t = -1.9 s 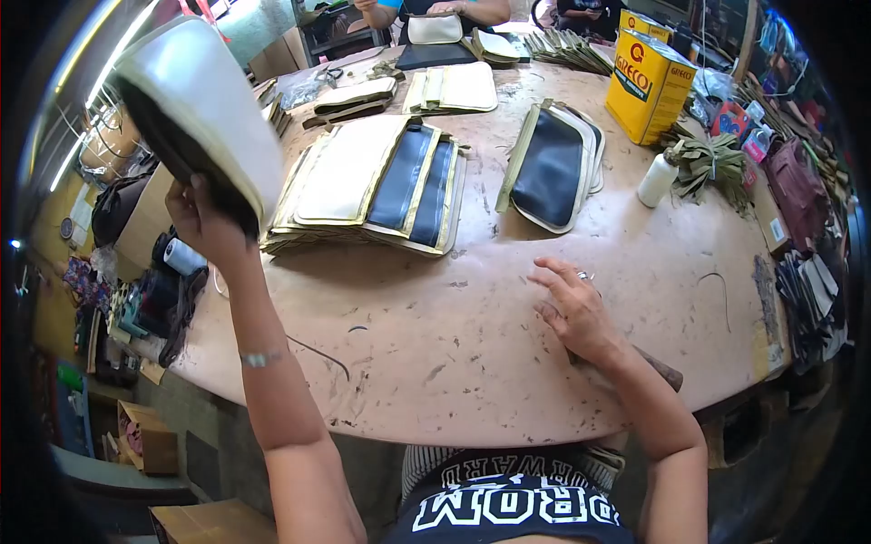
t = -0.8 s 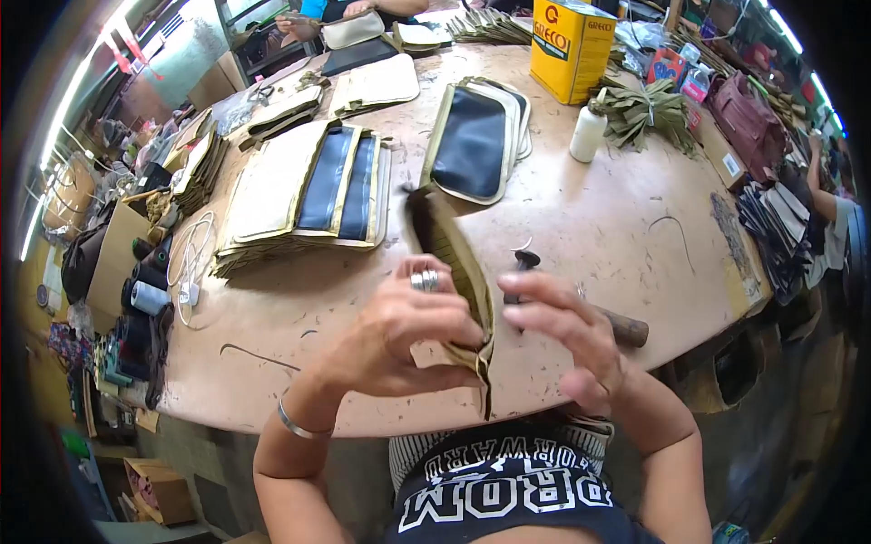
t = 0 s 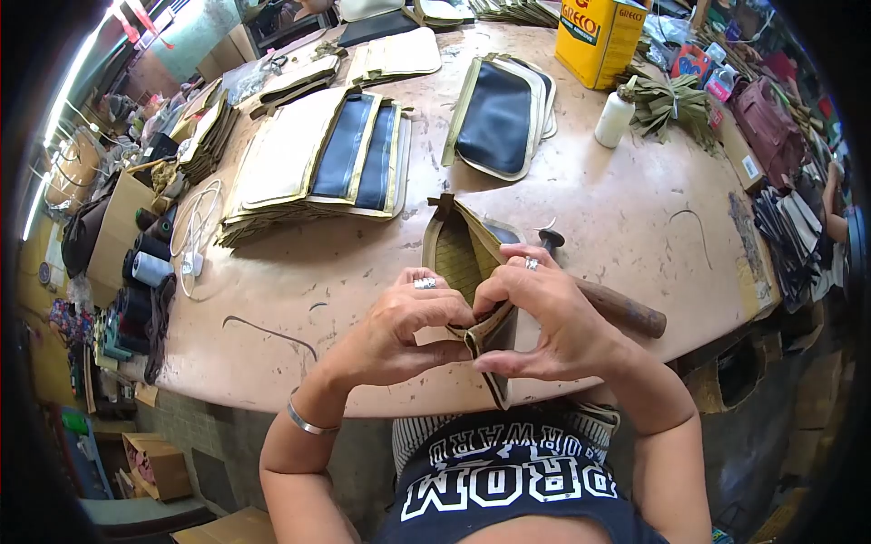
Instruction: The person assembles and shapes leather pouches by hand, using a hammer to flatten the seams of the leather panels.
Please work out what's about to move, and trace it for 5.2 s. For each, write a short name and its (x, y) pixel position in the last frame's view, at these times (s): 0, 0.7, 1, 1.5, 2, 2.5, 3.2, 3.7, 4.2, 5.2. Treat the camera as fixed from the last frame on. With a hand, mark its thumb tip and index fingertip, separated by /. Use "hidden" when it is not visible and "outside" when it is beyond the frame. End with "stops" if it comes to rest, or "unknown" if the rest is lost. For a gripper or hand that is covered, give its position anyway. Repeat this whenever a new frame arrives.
cream and dark leather pouch: (471, 288) (476, 292) (474, 291) (470, 292) (471, 289) (480, 295) (484, 297) (485, 299) (482, 307) (486, 308)
left hand: (468, 358)/(469, 330) (474, 355)/(466, 337) (478, 333)/(448, 335) (456, 364)/(434, 344) (451, 337)/(445, 308) (446, 360)/(471, 352) (445, 343)/(446, 312) (454, 361)/(445, 355) (462, 366)/(463, 347) (466, 360)/(461, 348)
right hand: (481, 359)/(479, 310) (492, 356)/(485, 315) (482, 350)/(477, 309) (502, 330)/(480, 306) (502, 325)/(475, 305) (487, 334)/(482, 318) (505, 329)/(502, 319) (510, 339)/(509, 328) (510, 346)/(508, 335) (499, 350)/(500, 335)

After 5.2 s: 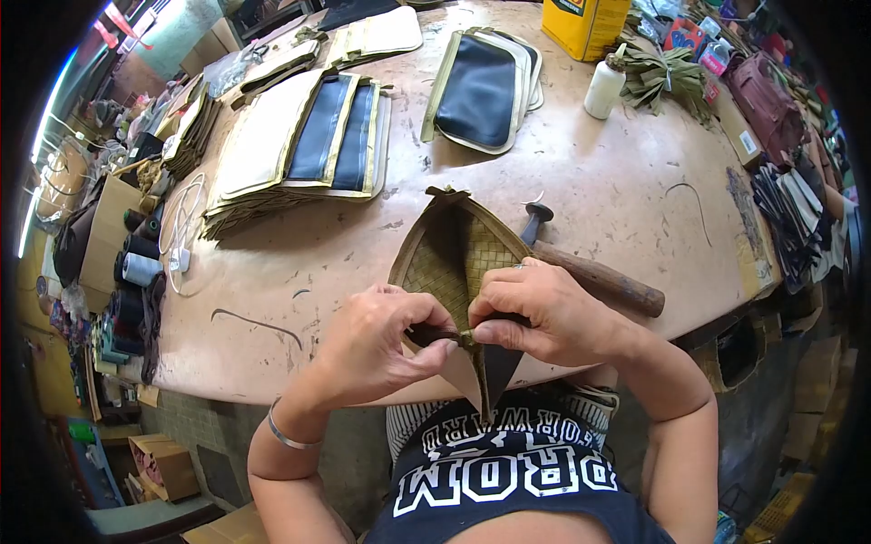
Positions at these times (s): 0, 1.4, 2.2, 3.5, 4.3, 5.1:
cream and dark leather pouch: (465, 288) (454, 327) (457, 330) (475, 361) (469, 368) (464, 371)
left hand: (446, 345)/(440, 333) (448, 378)/(454, 352) (457, 343)/(470, 331) (458, 334)/(465, 327) (432, 337)/(438, 331) (412, 346)/(414, 339)
right hand: (480, 334)/(481, 318) (515, 358)/(512, 339) (495, 332)/(497, 317) (487, 323)/(489, 318) (460, 327)/(461, 319) (442, 332)/(446, 327)

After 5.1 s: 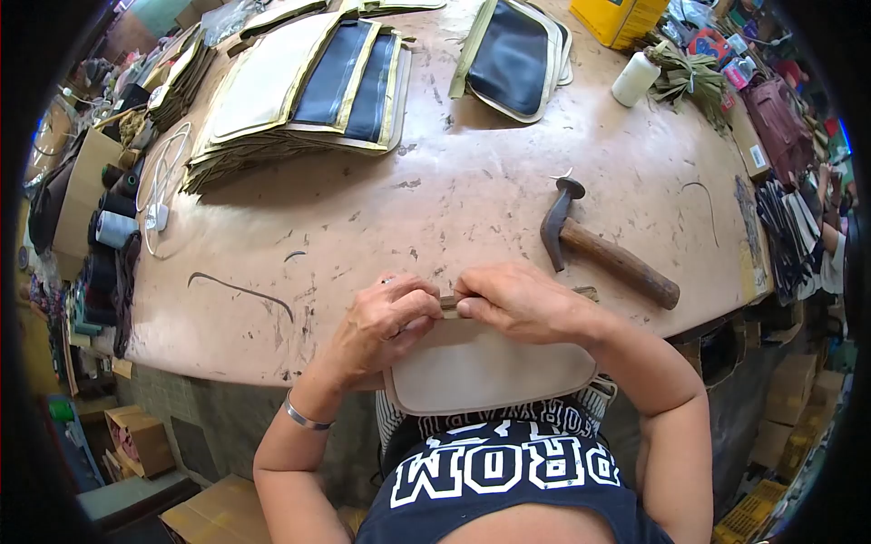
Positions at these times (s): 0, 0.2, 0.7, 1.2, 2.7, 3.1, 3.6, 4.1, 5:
cream and dark leather pouch: (487, 354) (487, 354) (486, 350) (419, 270) (495, 308) (480, 309) (486, 309) (479, 306) (481, 296)
left hand: (428, 322)/(434, 315) (424, 325)/(429, 316) (422, 325)/(423, 315) (361, 331)/(356, 318) (464, 352)/(433, 320) (464, 349)/(460, 340) (464, 344)/(413, 309) (461, 342)/(476, 322) (455, 331)/(441, 294)
right hand: (465, 308)/(468, 302) (461, 311)/(464, 303) (474, 318)/(477, 306) (437, 284)/(428, 273) (471, 372)/(480, 289) (452, 301)/(463, 293) (458, 330)/(454, 310) (491, 278)/(496, 278) (503, 273)/(503, 268)

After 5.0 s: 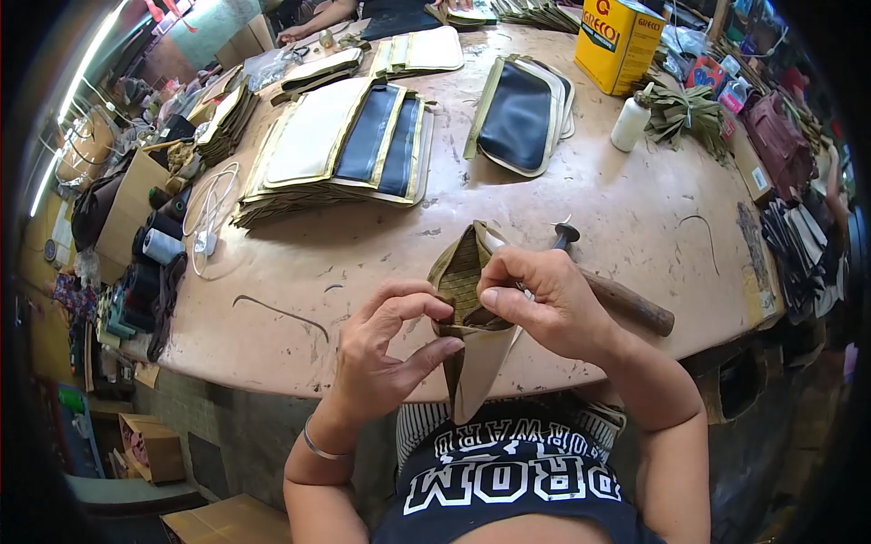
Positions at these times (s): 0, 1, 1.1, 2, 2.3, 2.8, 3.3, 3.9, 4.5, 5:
cream and dark leather pouch: (474, 313) (473, 313) (475, 313) (472, 316) (472, 317) (469, 317) (465, 317) (460, 316) stops
left hand: (455, 340)/(443, 309) (442, 362)/(450, 354) (443, 363)/(451, 355) (442, 362)/(451, 347) (455, 389)/(450, 362) (455, 377)/(454, 362) (443, 367)/(450, 354) (449, 365)/(452, 345) (441, 355)/(449, 348) (464, 357)/(459, 342)
right hand: (490, 296)/(492, 293) (485, 328)/(483, 315) (486, 335)/(486, 323) (487, 340)/(485, 327) (490, 346)/(487, 330) (482, 348)/(478, 333) (487, 338)/(482, 324) (474, 348)/(489, 334) (491, 342)/(501, 331) (489, 350)/(502, 337)

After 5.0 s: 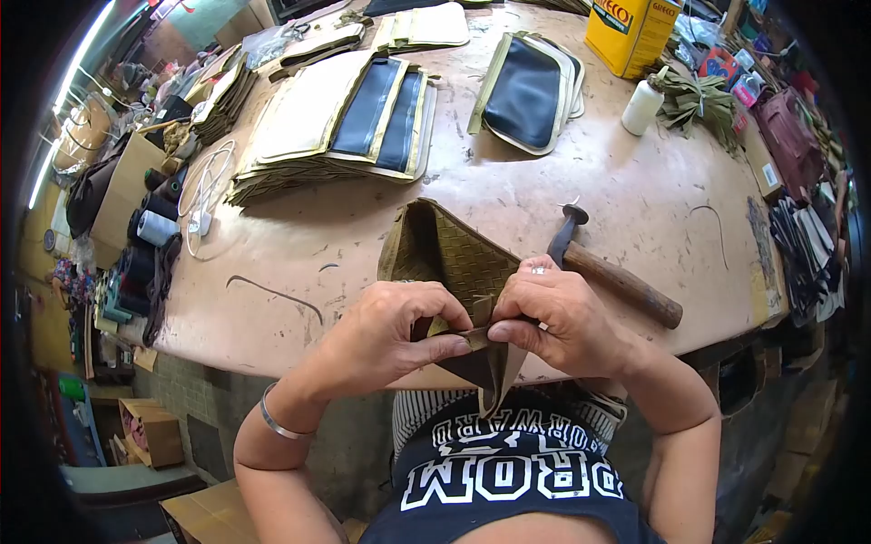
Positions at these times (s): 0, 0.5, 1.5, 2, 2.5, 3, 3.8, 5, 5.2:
cream and dark leather pouch: (456, 296) (453, 298) (463, 305) (470, 346) (466, 351) (463, 359) (478, 369) stops
left hand: (464, 346)/(459, 329) (461, 349)/(455, 330) (480, 336)/(489, 330) (473, 325)/(490, 321) (469, 332)/(480, 327) (468, 335)/(474, 329) (456, 340)/(463, 330) (438, 336)/(441, 329) (421, 336)/(424, 327)
right hand: (491, 339)/(506, 325) (481, 351)/(486, 334) (520, 330)/(515, 314) (536, 333)/(534, 326) (533, 329)/(526, 320) (521, 336)/(522, 327) (502, 328)/(506, 320) (475, 323)/(479, 324) (475, 322)/(479, 318)

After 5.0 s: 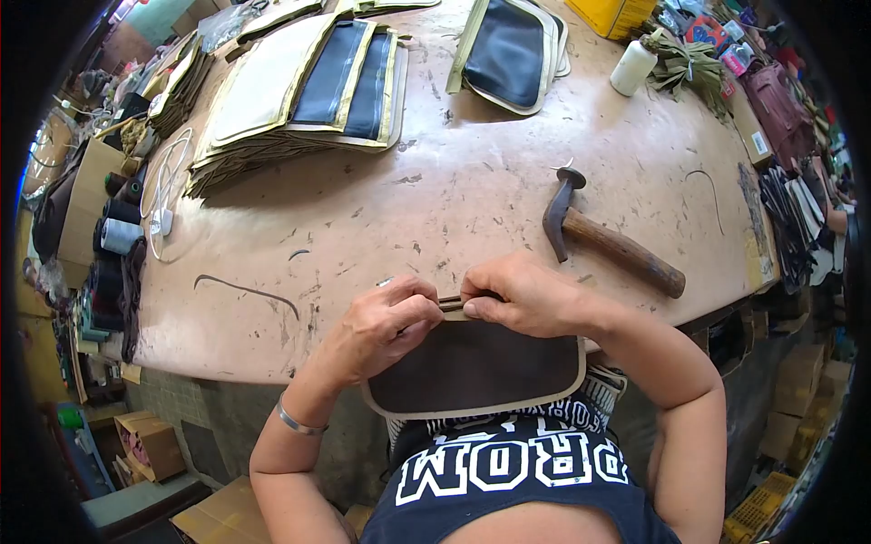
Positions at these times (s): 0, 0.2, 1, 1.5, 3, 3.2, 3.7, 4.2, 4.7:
cream and dark leather pouch: (474, 358) (472, 355) (474, 354) (477, 354) (470, 360) (474, 359) (452, 374) (478, 222) (451, 197)
wooden-handled hammer: (615, 246) (615, 246) (615, 246) (615, 246) (615, 246) (615, 246) (615, 246) (616, 245) (596, 219)
left hand: (429, 323)/(433, 317) (410, 325)/(413, 315) (412, 330)/(413, 320) (402, 329)/(401, 320) (400, 319)/(397, 295) (399, 318)/(389, 293) (359, 347)/(370, 330) (434, 235)/(486, 192) (455, 234)/(496, 178)
right hand: (471, 306)/(475, 305) (471, 305)/(474, 299) (446, 307)/(452, 300) (433, 309)/(438, 306) (414, 316)/(421, 309) (430, 316)/(436, 311) (523, 360)/(522, 346) (598, 247)/(600, 211) (587, 218)/(577, 183)

